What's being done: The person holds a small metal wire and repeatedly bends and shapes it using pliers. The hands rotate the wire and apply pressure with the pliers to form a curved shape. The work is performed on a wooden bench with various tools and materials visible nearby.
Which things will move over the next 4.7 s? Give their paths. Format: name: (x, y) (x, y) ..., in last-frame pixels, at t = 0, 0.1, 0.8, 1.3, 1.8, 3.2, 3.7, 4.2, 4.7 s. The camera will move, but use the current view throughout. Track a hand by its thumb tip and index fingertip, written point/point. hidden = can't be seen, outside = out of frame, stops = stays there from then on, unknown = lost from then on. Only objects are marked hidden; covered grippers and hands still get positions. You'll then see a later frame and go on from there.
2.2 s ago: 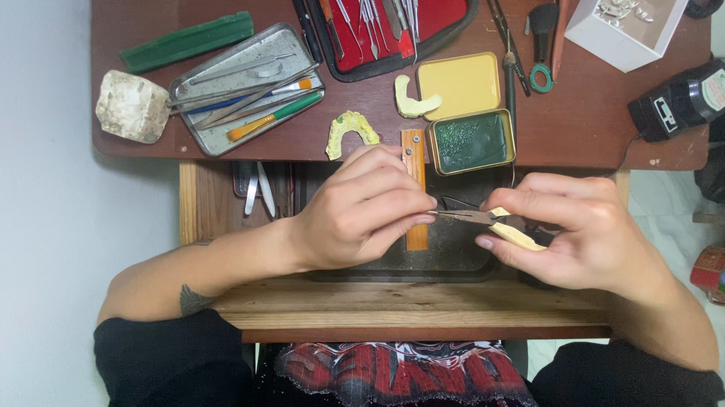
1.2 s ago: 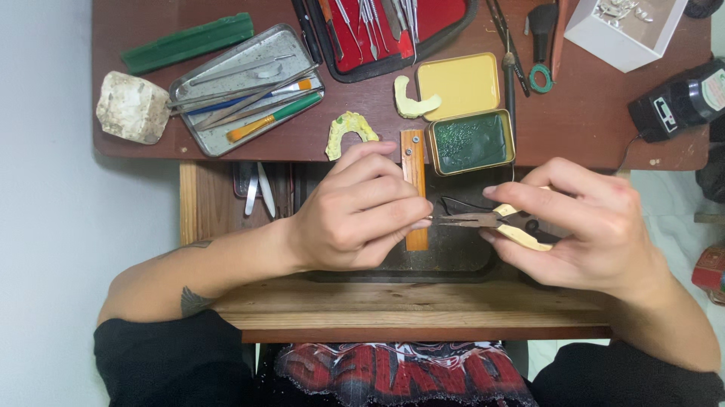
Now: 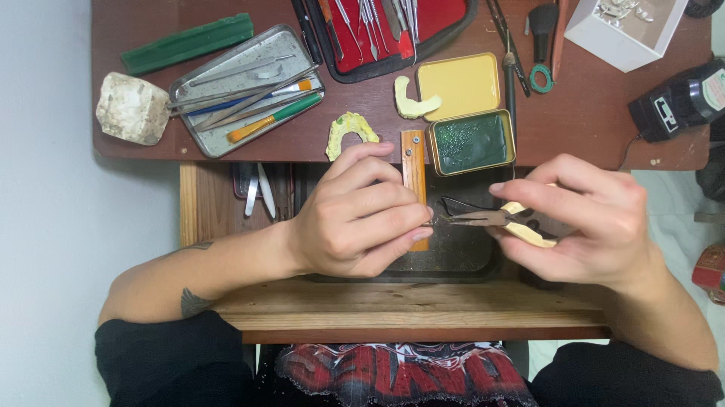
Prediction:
needle-nose pliers with pale yellow handles: (507, 218) (511, 225) (499, 214) (492, 220) (490, 228) (501, 206) (485, 202) (483, 196) (482, 194)
small metal wire piece: (432, 222) (432, 223) (430, 230) (428, 225) (430, 220) (423, 199) (428, 201) (425, 191) (424, 193)
left hand: (429, 229)/(428, 215) (430, 229)/(428, 217) (427, 235)/(425, 222) (427, 230)/(424, 219) (427, 224)/(428, 206) (417, 204)/(436, 210) (424, 213)/(447, 222) (414, 196)/(442, 213) (418, 200)/(431, 229)
right hand: (500, 219)/(500, 191) (503, 225)/(509, 188) (486, 219)/(492, 194) (486, 219)/(490, 202) (489, 229)/(489, 204) (479, 201)/(498, 170) (475, 198)/(489, 166) (476, 190)/(492, 157) (473, 199)/(496, 159)

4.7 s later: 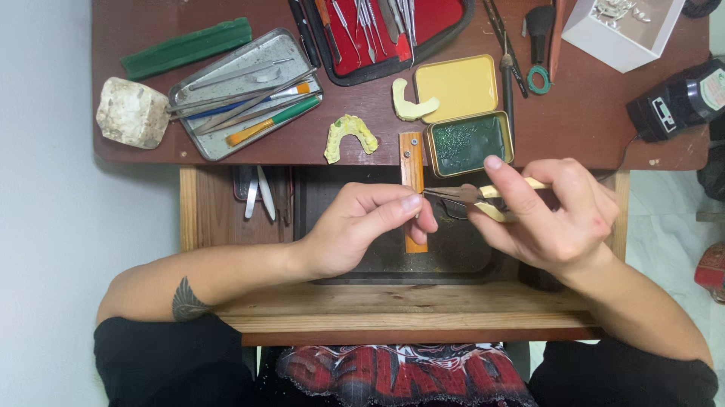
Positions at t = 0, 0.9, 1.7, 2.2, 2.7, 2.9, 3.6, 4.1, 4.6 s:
needle-nose pliers with pale yellow handles: (480, 196) (486, 188) (482, 230) (484, 237) (498, 216) (498, 220) (487, 221) (492, 222) (522, 176)
small metal wire piece: (423, 194) (432, 231) (423, 233) (426, 239) (434, 216) (423, 210) stops
left hand: (416, 202)/(430, 231) (423, 233)/(411, 270) (417, 233)/(413, 270) (419, 237)/(418, 277) (425, 227)/(433, 214) (418, 208)/(423, 194) (417, 198)/(422, 201) stops
right hand: (472, 201)/(494, 160) (474, 187)/(496, 152) (467, 254)/(461, 204) (471, 264)/(464, 230) (478, 242)/(478, 202) (470, 235)/(480, 194) (477, 219)/(491, 185) (482, 219)/(497, 186) (513, 180)/(531, 150)

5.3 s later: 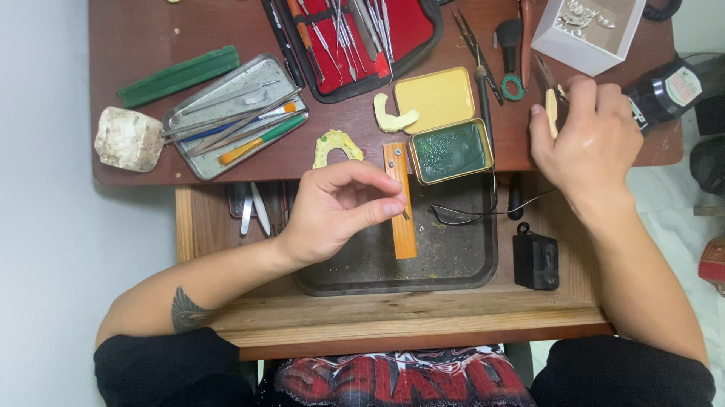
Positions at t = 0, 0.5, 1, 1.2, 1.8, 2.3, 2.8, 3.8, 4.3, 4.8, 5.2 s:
needle-nose pliers with pale yellow handles: (556, 94) (548, 95) (544, 95) stops
small metal wire piece: (404, 213) (407, 217) (407, 223) (408, 224) (410, 218) (411, 221) (412, 227) (403, 235) (402, 228) (402, 229) (415, 235)
left hand: (397, 209)/(394, 191) (398, 214)/(396, 197) (405, 222)/(403, 211) (407, 227)/(403, 214) (409, 215)/(406, 201) (407, 221)/(407, 217) (407, 223)/(410, 226) (396, 231)/(401, 233) (393, 227)/(396, 230) (393, 227)/(395, 229) (412, 236)/(415, 229)
right hand: (540, 109)/(572, 92) (534, 110)/(563, 93) (534, 115)/(558, 94) (532, 114)/(555, 94) (417, 240)/(416, 225) (412, 229)/(413, 231) (412, 229)/(411, 229) (406, 238)/(399, 240) (408, 230)/(406, 231) (408, 231)/(407, 231) (411, 235)/(416, 236)

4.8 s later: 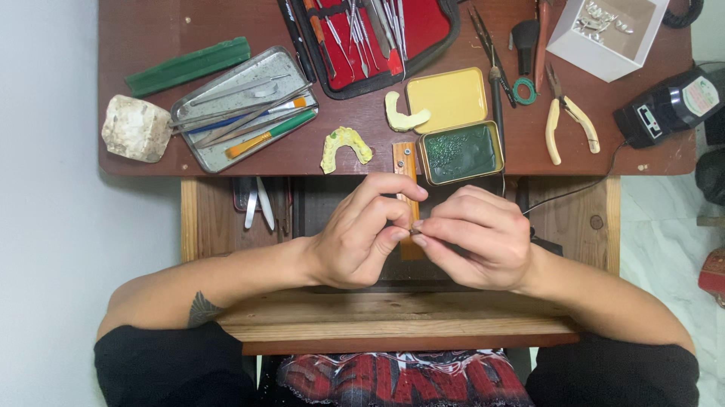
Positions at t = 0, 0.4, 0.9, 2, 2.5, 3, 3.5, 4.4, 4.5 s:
needle-nose pliers with pale yellow handles: (560, 98) (560, 98) (560, 98) (560, 98) (560, 98) (560, 98) (591, 100) (457, 239) (458, 239)
small metal wire piece: (412, 231) (426, 237) (426, 235) (424, 231) (423, 237) (414, 229) (412, 233) (414, 245) (414, 246)
left hand: (404, 229)/(405, 230) (423, 238)/(426, 231) (421, 237)/(425, 231) (415, 235)/(416, 228) (419, 238)/(422, 233) (415, 231)/(418, 221) (413, 231)/(412, 223) (414, 245)/(418, 236) (414, 245)/(418, 236)
right hand: (419, 233)/(418, 233) (422, 237)/(426, 238) (429, 238)/(434, 235) (435, 231)/(436, 233) (430, 232)/(428, 234) (531, 134)/(564, 88) (596, 129)/(608, 103) (458, 230)/(460, 201) (460, 234)/(462, 206)

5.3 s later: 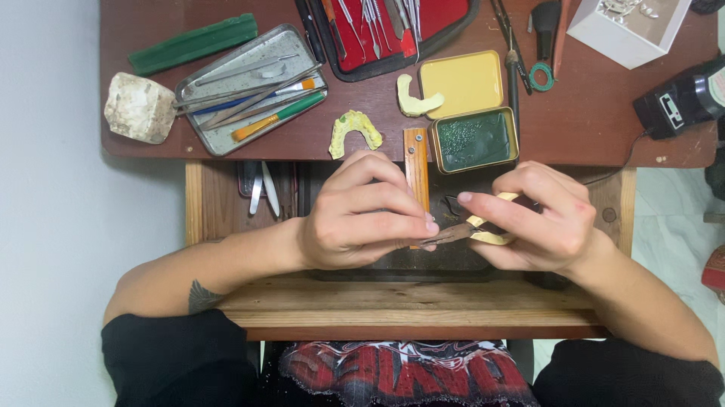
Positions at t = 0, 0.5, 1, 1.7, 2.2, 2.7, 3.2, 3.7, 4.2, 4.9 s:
needle-nose pliers with pale yellow handles: (471, 230) (470, 227) (476, 229) (472, 228) (472, 231) (480, 233) (475, 231) (472, 231) (470, 233) (488, 222)
left hand: (422, 238)/(437, 227) (419, 232)/(435, 225) (419, 242)/(434, 230) (414, 243)/(432, 234) (419, 245)/(429, 233) (422, 246)/(431, 235) (420, 246)/(431, 233) (418, 243)/(430, 236) (412, 244)/(426, 239) (430, 244)/(432, 229)
right hand: (469, 230)/(465, 197) (472, 222)/(472, 203) (472, 223)/(471, 193) (474, 223)/(469, 197) (478, 219)/(472, 205) (477, 229)/(473, 196) (475, 229)/(473, 198) (480, 225)/(476, 208) (477, 232)/(470, 211) (481, 219)/(487, 190)

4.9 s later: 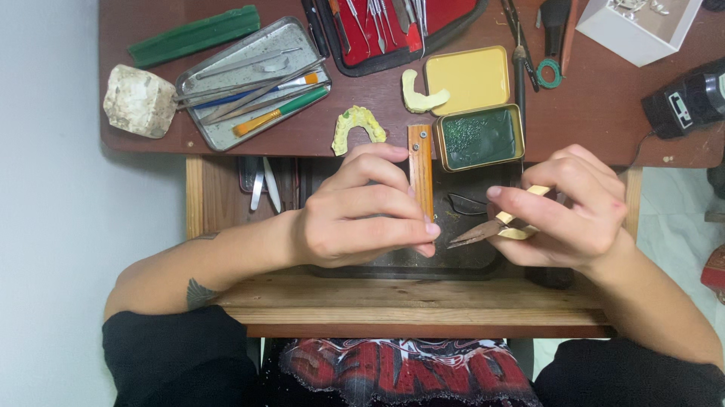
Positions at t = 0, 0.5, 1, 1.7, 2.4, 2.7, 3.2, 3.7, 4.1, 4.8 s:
needle-nose pliers with pale yellow handles: (500, 226) (488, 227) (481, 230) (481, 224) (471, 226) stops
small metal wire piece: (430, 242) (434, 237) (423, 233) (422, 226) (418, 230) (413, 236) stops
left hand: (434, 245)/(437, 229) (431, 246)/(429, 226) (430, 248)/(422, 225) (423, 226)/(432, 216) (422, 223)/(428, 218) (416, 226)/(427, 222) (415, 233)/(428, 228) (424, 228)/(424, 223) (427, 233)/(422, 226) (423, 232)/(427, 230)
right hand: (486, 218)/(492, 189) (476, 216)/(485, 193) (481, 232)/(484, 196) (486, 224)/(488, 197) (477, 227)/(475, 196) (481, 228)/(472, 202) (482, 223)/(473, 206) (479, 218)/(474, 193) (483, 223)/(476, 203) (475, 218)/(466, 206)

